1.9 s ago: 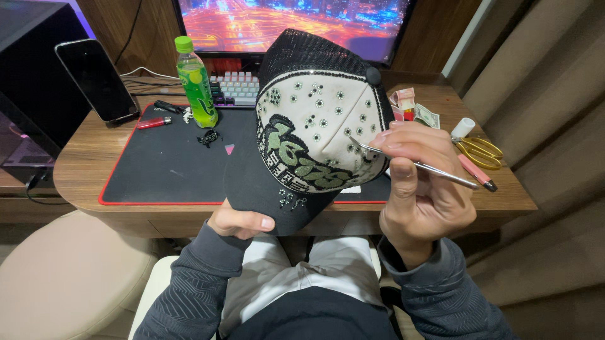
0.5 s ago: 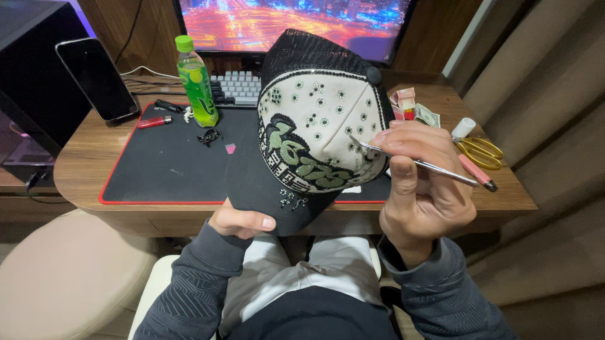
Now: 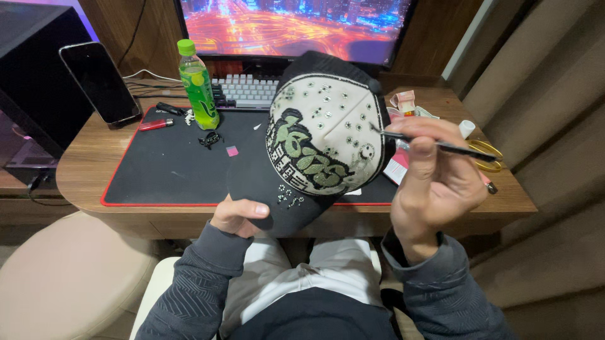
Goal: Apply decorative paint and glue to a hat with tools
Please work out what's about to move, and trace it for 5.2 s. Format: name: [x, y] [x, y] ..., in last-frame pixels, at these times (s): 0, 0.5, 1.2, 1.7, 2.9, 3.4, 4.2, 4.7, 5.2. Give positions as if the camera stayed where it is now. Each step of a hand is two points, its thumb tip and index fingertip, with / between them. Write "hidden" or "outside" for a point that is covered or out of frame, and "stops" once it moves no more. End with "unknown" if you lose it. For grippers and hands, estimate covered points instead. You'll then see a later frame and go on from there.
black and white decorated cap: [312, 146] [309, 148] [306, 144] [305, 142] [304, 142] [310, 133] [252, 112] [242, 110] [243, 112]
metal tweezers: [435, 144] [407, 128] [407, 130] [405, 131] [412, 127] [429, 119] [347, 125] [346, 128] [301, 134]
left hand: [264, 210]/[276, 183] [259, 201]/[274, 173] [260, 202]/[272, 168] [259, 202]/[271, 167] [257, 201]/[271, 168] [262, 192]/[279, 172] [260, 165]/[258, 141] [245, 156]/[240, 133] [233, 164]/[229, 135]
right hand: [425, 139]/[408, 134] [396, 122]/[379, 127] [398, 125]/[380, 126] [394, 127]/[379, 129] [405, 124]/[383, 125] [427, 118]/[409, 111] [347, 127]/[346, 117] [348, 136]/[351, 117] [302, 132]/[301, 126]

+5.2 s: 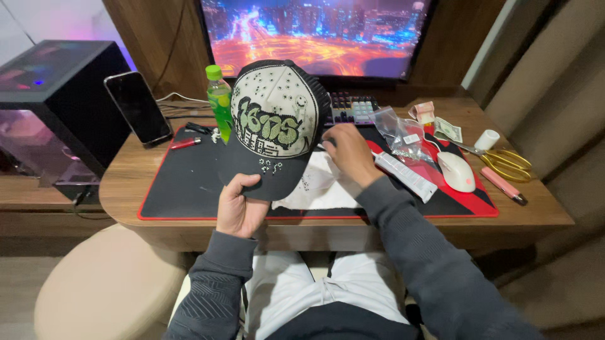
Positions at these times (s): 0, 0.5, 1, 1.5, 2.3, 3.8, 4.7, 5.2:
black and white decorated cap: [271, 127] [315, 129] [307, 152] [301, 155] [303, 155] [263, 141] [306, 163] [331, 172]
white glue tube: [405, 176] [405, 176] [405, 176] [405, 176] [405, 176] [400, 162] [535, 133] [532, 162]
left hand: [263, 176]/[259, 150] [308, 189]/[308, 157] [263, 158]/[281, 146] [260, 160]/[280, 153] [255, 153]/[277, 149] [217, 141]/[251, 129] [258, 152]/[297, 147] [271, 156]/[311, 152]
right hand: [325, 145]/[324, 140] [352, 150]/[340, 136] [351, 153]/[330, 149] [346, 154]/[320, 151] [345, 154]/[321, 149] [390, 170]/[392, 145] [499, 126]/[492, 85] [506, 155]/[453, 116]

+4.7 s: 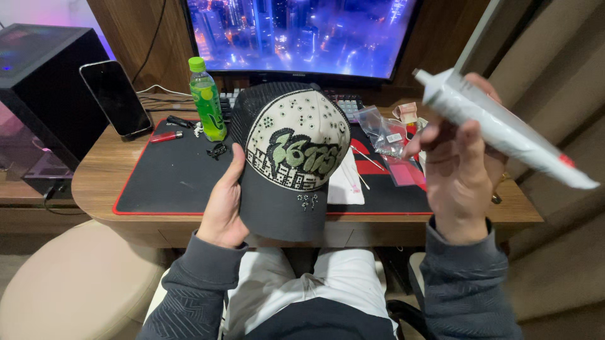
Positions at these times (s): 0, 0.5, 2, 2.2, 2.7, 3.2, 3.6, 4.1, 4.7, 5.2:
black and white decorated cap: [288, 159] [312, 168] [320, 185] [320, 185] [320, 185] [320, 186] [319, 185] [319, 185] [318, 184] [275, 156]
white glue tube: [501, 127] [497, 156] [517, 162] [518, 161] [515, 160] [516, 159] [513, 158] [513, 157] [514, 155] [479, 119]
left hand: [239, 146]/[279, 142] [252, 151]/[293, 148] [269, 167]/[304, 178] [270, 167]/[304, 178] [270, 167]/[304, 174] [270, 167]/[304, 177] [270, 166]/[304, 177] [269, 167]/[305, 181] [267, 166]/[303, 176] [227, 137]/[261, 145]
right hand: [472, 124]/[467, 85] [477, 151]/[430, 113] [433, 155]/[427, 146] [430, 153]/[427, 146] [430, 152]/[425, 146] [432, 151]/[426, 146] [429, 150]/[427, 145] [429, 148]/[427, 145] [421, 158]/[423, 153] [441, 107]/[425, 103]

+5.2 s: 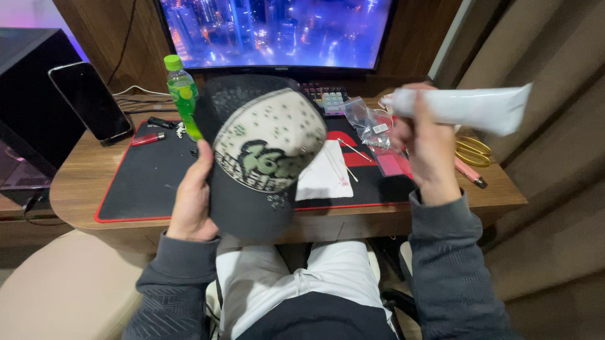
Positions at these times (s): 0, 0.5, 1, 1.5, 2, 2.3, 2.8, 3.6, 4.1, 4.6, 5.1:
black and white decorated cap: [258, 154] [221, 140] [225, 142] [231, 143] [237, 146] [244, 155] [283, 185] stops
white glue tube: [458, 107] [395, 136] [360, 155] [360, 155] [360, 155] [360, 155] hidden hidden hidden hidden hidden
cotton swab: [352, 174] [352, 174] [352, 174] hidden hidden hidden [391, 137] [353, 147] stops
left hand: [206, 138]/[243, 144] [164, 130]/[204, 124] [168, 132]/[206, 124] [172, 131]/[210, 125] [178, 132]/[216, 126] [189, 144]/[231, 142] [219, 169]/[257, 174] [214, 177]/[259, 171] [216, 178]/[262, 174] stops
right hand: [422, 96]/[406, 93] [381, 123]/[424, 78] [356, 148]/[357, 142] [348, 163]/[351, 166] [348, 165]/[366, 153] [356, 148]/[369, 148] [393, 147]/[389, 133] [364, 147]/[365, 144] stops

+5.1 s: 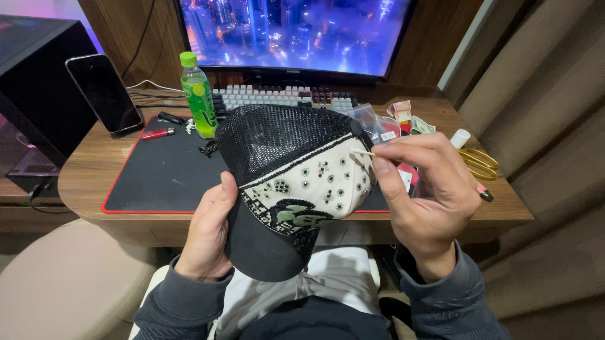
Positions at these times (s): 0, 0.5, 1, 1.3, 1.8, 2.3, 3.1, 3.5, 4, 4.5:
cotton swab: [371, 153] [368, 152] [370, 153] [367, 155] [369, 151] [372, 154] [368, 152] [389, 146] [377, 113] hidden
left hand: [229, 176]/[272, 178] [230, 176]/[273, 178] [228, 175]/[273, 177] [228, 175]/[273, 177] [228, 175]/[273, 176] [228, 174]/[272, 175] [229, 175]/[272, 174] [224, 174]/[267, 170] [224, 168]/[267, 173] [209, 165]/[256, 163]
right hand: [380, 153]/[381, 151] [378, 151]/[379, 150] [381, 153]/[381, 152] [379, 154]/[377, 154] [379, 151]/[381, 151] [382, 153]/[382, 153] [375, 153]/[378, 152] [393, 151]/[395, 146] [385, 116]/[383, 112] [361, 140]/[352, 138]

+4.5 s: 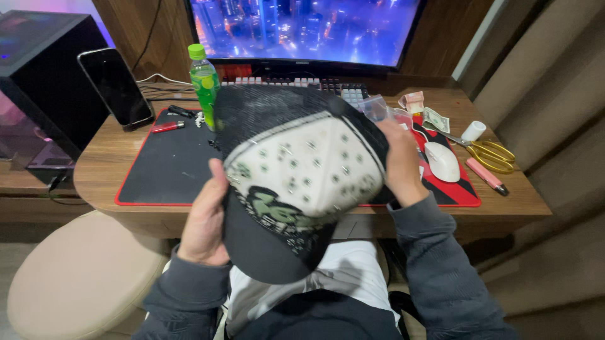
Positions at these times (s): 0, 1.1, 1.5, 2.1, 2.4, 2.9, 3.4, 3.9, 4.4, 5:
black and white decorated cap: [295, 179] [202, 131] [199, 130] [194, 130] [192, 129] [201, 131] [205, 130] stops
white and pink rhinestone picker pen: hidden [354, 122] [340, 137] [311, 145] [297, 148] [306, 137] [307, 145] [314, 133] [318, 151] [310, 142]
left hand: [218, 158]/[264, 156] [133, 136]/[177, 110] [129, 134]/[172, 110] [124, 134]/[166, 106] [121, 135]/[165, 110] [126, 131]/[174, 110] [132, 131]/[180, 113] stops
right hand: [371, 132]/[363, 130] [355, 137]/[346, 123] [343, 141]/[341, 128] [303, 160]/[299, 154] [296, 159]/[290, 156] [296, 149]/[293, 142] [300, 151]/[299, 144] [301, 143]/[304, 137] [295, 153]/[297, 140] [295, 159]/[298, 160]

